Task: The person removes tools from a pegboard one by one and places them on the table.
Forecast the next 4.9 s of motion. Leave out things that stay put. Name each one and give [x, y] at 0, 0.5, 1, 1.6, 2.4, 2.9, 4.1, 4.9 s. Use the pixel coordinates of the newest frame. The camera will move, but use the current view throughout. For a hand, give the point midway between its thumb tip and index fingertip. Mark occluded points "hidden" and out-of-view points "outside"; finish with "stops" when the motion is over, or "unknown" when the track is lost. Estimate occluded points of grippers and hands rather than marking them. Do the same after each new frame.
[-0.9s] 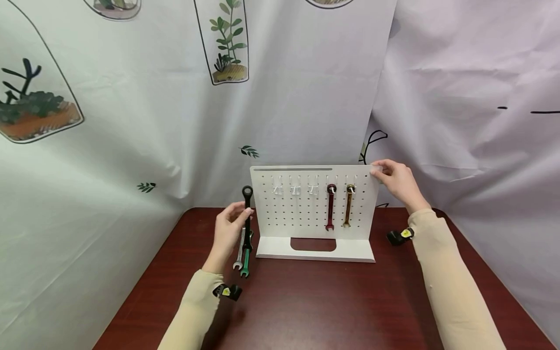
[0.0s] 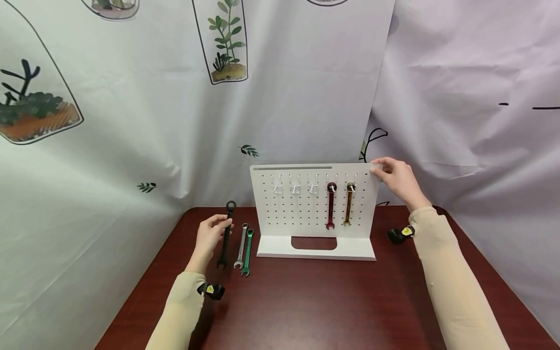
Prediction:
black wrench: [227, 235] [228, 243] [230, 247] [233, 249] stops
left hand: [224, 220] [226, 228] [228, 234] [231, 237] [229, 242] [228, 244] [226, 243] [240, 227]

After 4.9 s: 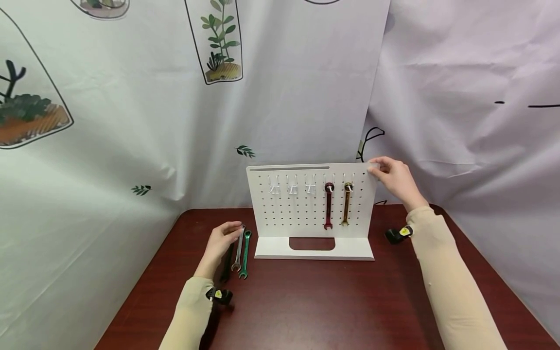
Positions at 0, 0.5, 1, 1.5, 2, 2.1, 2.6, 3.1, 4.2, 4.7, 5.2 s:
left hand: [237, 229] [256, 222] [274, 217] [291, 214] [305, 213] [308, 213] [317, 208] [323, 203] [329, 205] stops

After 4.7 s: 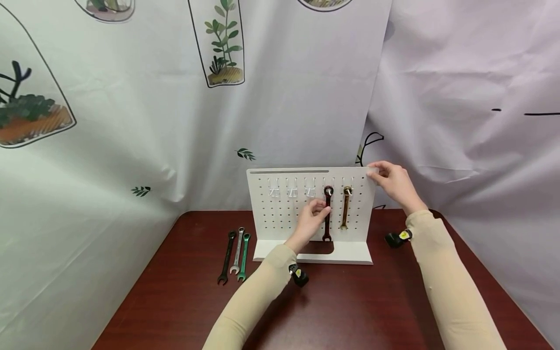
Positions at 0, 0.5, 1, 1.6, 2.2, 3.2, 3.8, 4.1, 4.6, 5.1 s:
red wrench: [327, 214] [327, 215] [330, 218] [333, 223] [318, 221] [270, 215] [223, 221] [215, 229] [212, 242] [213, 245]
left hand: [327, 208] [328, 210] [331, 213] [333, 218] [318, 213] [268, 206] [220, 211] [211, 219] [206, 232] [208, 238]

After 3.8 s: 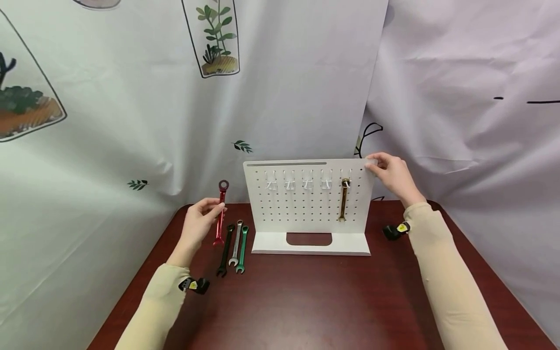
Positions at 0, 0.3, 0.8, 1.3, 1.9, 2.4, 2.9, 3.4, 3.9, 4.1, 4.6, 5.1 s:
red wrench: [220, 214] [213, 222] [210, 234] [212, 238] [217, 241] stops
left hand: [217, 204] [209, 212] [204, 225] [206, 230] [212, 233] [214, 235] [214, 237] [215, 237] [215, 237] [213, 235] [215, 223] [240, 211]

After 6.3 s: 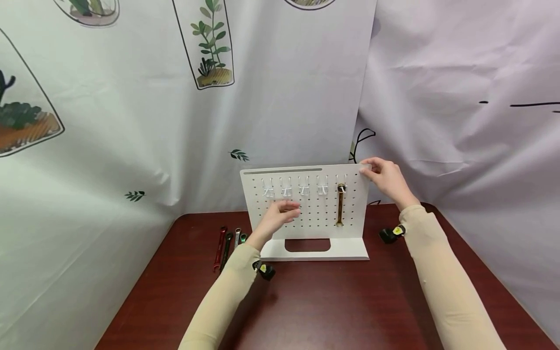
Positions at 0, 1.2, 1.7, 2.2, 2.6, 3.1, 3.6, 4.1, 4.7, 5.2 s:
gold wrench: [340, 205] [340, 205] [340, 205] [344, 208] [338, 211] [333, 210] [334, 213] [335, 215] [328, 211] [314, 206]
left hand: [297, 210] [335, 207] [338, 206] [344, 208] [340, 210] [336, 211] [336, 213] [337, 216] [330, 211] [316, 207]

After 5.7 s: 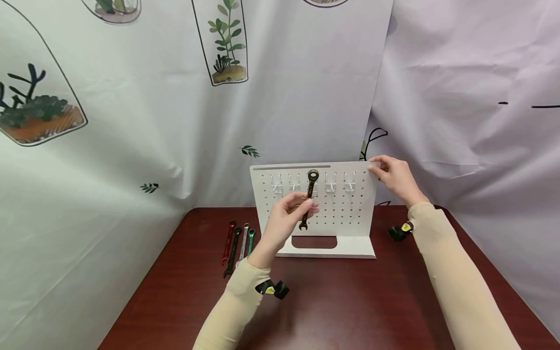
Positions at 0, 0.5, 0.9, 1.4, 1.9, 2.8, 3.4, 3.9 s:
gold wrench: [308, 199] [281, 197] [252, 195] [223, 198] [212, 208] [211, 229] [214, 242] [212, 251]
left hand: [310, 202] [281, 199] [252, 197] [221, 201] [209, 210] [207, 226] [210, 241] [209, 250]

